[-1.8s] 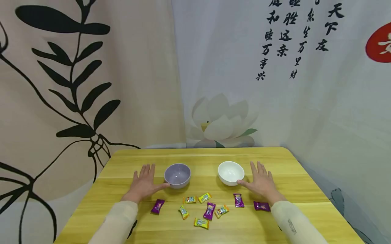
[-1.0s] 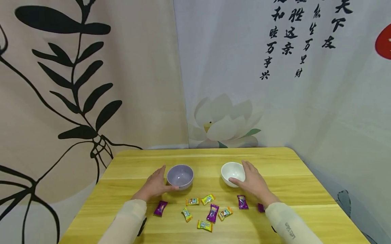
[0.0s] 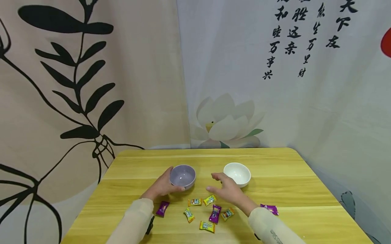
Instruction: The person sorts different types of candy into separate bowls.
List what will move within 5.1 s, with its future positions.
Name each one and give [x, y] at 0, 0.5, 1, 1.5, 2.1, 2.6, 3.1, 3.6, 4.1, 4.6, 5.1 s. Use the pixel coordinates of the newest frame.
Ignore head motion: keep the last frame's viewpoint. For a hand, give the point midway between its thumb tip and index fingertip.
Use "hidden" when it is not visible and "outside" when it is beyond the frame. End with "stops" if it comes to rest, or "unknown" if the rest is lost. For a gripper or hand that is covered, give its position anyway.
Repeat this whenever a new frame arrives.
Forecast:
yellow wrapped candy: [195, 202] [195, 202] [195, 202] [195, 202] [194, 201] [197, 194] [197, 183] [192, 174] [183, 170] [183, 182] [183, 182]
right hand: [206, 181] [199, 193] [195, 200] [193, 203] [193, 202] [196, 195] [195, 184] [190, 176] [182, 172] [184, 171] [191, 176]

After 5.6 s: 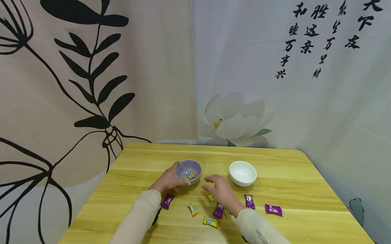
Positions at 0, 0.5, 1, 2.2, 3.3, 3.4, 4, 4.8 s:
yellow wrapped candy: [193, 209] [193, 209] [193, 209] [197, 198] [198, 171] [196, 170] [189, 166] hidden
right hand: [199, 182] [195, 195] [188, 207] [194, 198] [196, 172] [194, 171] [187, 167] [195, 164]

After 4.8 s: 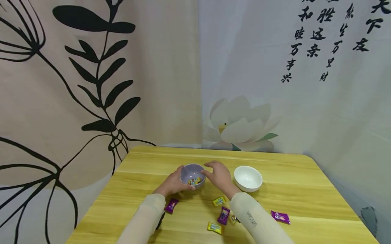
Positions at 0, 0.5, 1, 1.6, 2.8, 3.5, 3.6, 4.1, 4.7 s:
yellow wrapped candy: [219, 201] [219, 201] [219, 201] [219, 201] [217, 198] [214, 193] [213, 190] [213, 176] [204, 169]
right hand: [199, 169] [209, 180] [213, 189] [215, 199] [213, 200] [210, 194] [210, 191] [209, 176] [201, 169]

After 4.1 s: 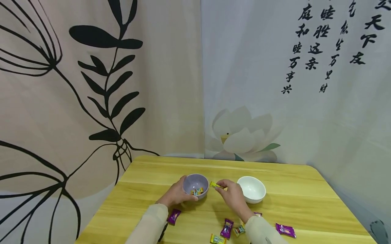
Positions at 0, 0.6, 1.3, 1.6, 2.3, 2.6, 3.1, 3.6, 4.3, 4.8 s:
yellow wrapped candy: [216, 186] [207, 179] [196, 188] [196, 188] hidden hidden hidden hidden hidden hidden
right hand: [212, 186] [203, 179] [197, 177] [201, 179] [211, 195] [215, 210] [217, 230] [216, 240] outside [214, 241]

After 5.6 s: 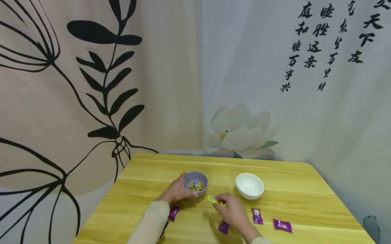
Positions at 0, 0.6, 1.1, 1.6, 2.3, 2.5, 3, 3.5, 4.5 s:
yellow wrapped candy: [214, 200] [206, 190] [202, 185] [190, 185] stops
right hand: [210, 202] [204, 191] [199, 186] [196, 177] [209, 183] [215, 187] [226, 204] [234, 218] [234, 227]

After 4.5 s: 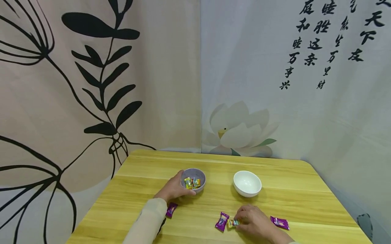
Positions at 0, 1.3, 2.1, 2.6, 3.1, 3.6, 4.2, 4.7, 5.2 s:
yellow wrapped candy: [234, 223] [218, 192] [200, 180] hidden hidden hidden hidden hidden hidden
left hand: [186, 181] [187, 182] [187, 182] [188, 182] [187, 182] [187, 182] [187, 182] [186, 181] [175, 175]
right hand: [231, 224] [213, 193] [195, 181] [186, 176] [197, 172] [216, 169] [244, 174] [246, 183] [244, 184]

